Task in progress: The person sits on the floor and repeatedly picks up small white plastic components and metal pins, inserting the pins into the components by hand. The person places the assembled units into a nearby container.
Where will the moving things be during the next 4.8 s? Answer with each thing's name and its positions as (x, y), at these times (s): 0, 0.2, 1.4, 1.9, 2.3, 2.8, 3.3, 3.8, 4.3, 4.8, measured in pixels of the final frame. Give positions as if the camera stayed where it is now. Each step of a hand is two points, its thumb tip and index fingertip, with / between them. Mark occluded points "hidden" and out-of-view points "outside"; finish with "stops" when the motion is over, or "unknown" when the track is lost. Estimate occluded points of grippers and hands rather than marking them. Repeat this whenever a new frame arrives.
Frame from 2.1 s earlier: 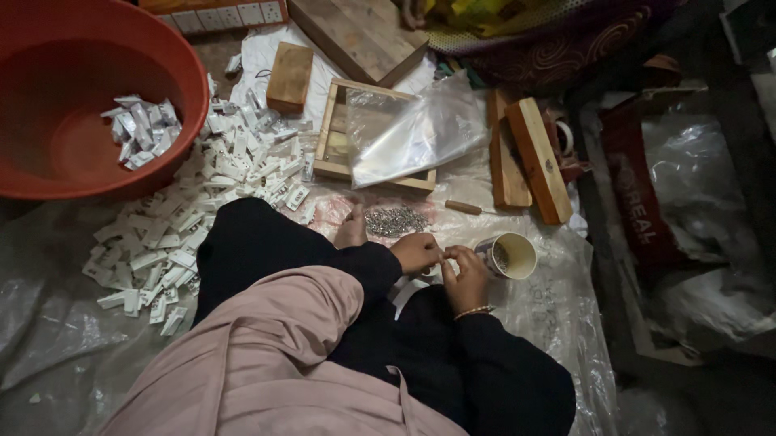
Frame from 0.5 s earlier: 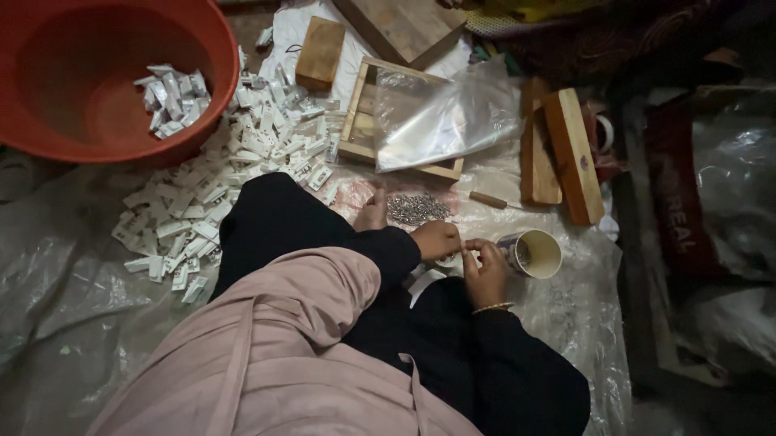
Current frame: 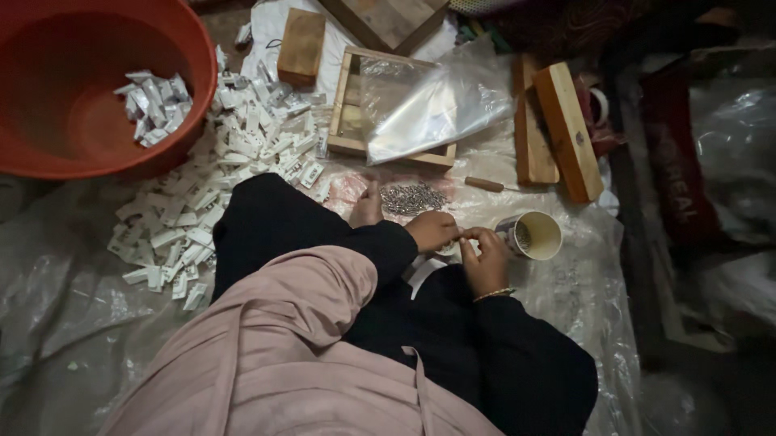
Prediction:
small metal terminal with screw: (460, 236) (461, 235) (458, 233) (460, 236) (458, 237) (477, 236) (534, 230) hidden hidden hidden
left hand: (459, 230)/(450, 237) (460, 232)/(453, 232) (459, 234)/(453, 232) (460, 236)/(450, 234) (455, 233)/(447, 236) (448, 237)/(440, 234) (451, 246)/(452, 238) (461, 228)/(455, 235) (458, 219)/(453, 240) (454, 227)/(452, 234)
right hand: (462, 239)/(465, 237) (462, 238)/(465, 236) (460, 236)/(464, 234) (460, 239)/(463, 238) (457, 242)/(462, 239) (475, 238)/(480, 235) (536, 231)/(541, 230) (489, 232)/(490, 229) (447, 245)/(450, 236) (464, 230)/(464, 228)

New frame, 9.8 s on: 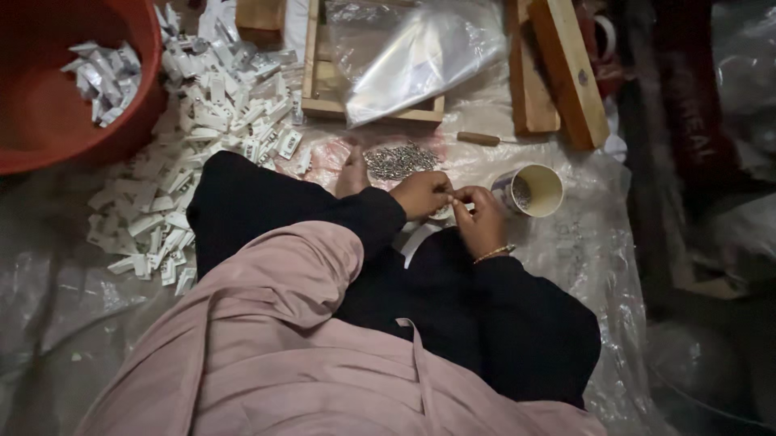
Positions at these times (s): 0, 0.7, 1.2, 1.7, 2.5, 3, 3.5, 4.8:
left hand: (450, 201)/(444, 199) (451, 198)/(443, 198) (445, 195)/(435, 199) (450, 196)/(438, 202) (459, 174)/(452, 200) (453, 202)/(455, 206) (454, 203)/(451, 208) (455, 197)/(444, 210)
right hand: (454, 201)/(458, 198) (451, 204)/(455, 201) (464, 202)/(469, 199) (541, 193)/(547, 189) (447, 213)/(451, 201) (459, 201)/(459, 198) (459, 205)/(461, 200) (461, 205)/(465, 203)

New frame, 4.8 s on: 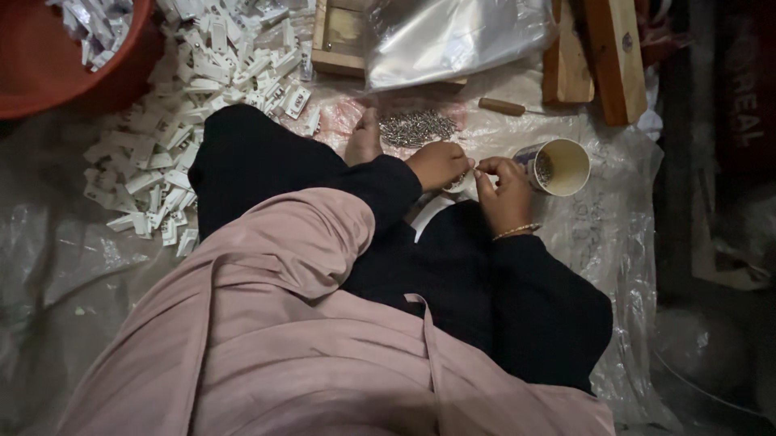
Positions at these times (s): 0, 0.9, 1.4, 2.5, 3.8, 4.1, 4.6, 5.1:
left hand: (472, 163)/(458, 177) (471, 166)/(464, 167) (468, 169)/(466, 168) (469, 170)/(459, 170) (477, 142)/(479, 172) (471, 166)/(462, 178) stops
right hand: (479, 172)/(482, 170) (472, 176)/(477, 172) (471, 170)/(476, 167) (475, 177)/(479, 175) (466, 181)/(470, 170) (471, 178)/(476, 173) stops

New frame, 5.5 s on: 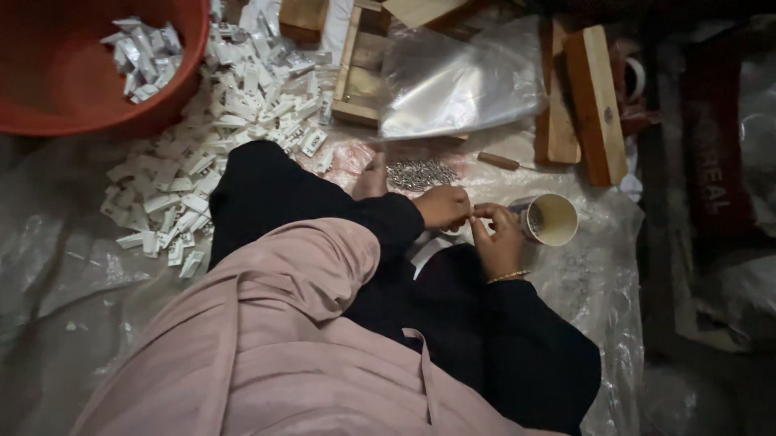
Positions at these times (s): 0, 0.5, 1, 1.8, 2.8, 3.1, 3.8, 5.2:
small metal terminal with screw: (472, 214) (472, 208) (473, 206) (471, 213) (556, 216) hidden hidden hidden
left hand: (468, 208)/(464, 217) (472, 207)/(465, 214) (477, 202)/(466, 207) (470, 213)/(463, 216) (468, 213)/(453, 212) (474, 183)/(473, 200) (471, 206)/(473, 216) (471, 215)/(463, 220)
right hand: (473, 216)/(477, 212) (473, 210)/(476, 206) (475, 209)/(477, 205) (471, 216)/(477, 214) (548, 219)/(558, 216) (491, 221)/(495, 212) (476, 214)/(479, 212) (475, 219)/(479, 216)

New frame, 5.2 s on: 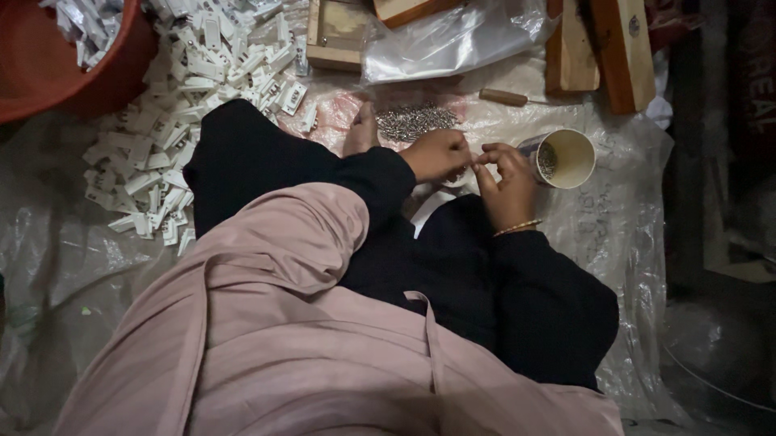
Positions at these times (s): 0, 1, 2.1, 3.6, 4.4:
left hand: (473, 160)/(465, 166) (473, 157)/(463, 171) (473, 165)/(466, 163) (480, 132)/(472, 157) (475, 163)/(476, 166)
right hand: (477, 165)/(482, 161) (474, 164)/(482, 162) (474, 166)/(482, 163) (462, 176)/(461, 163) (482, 160)/(483, 157)

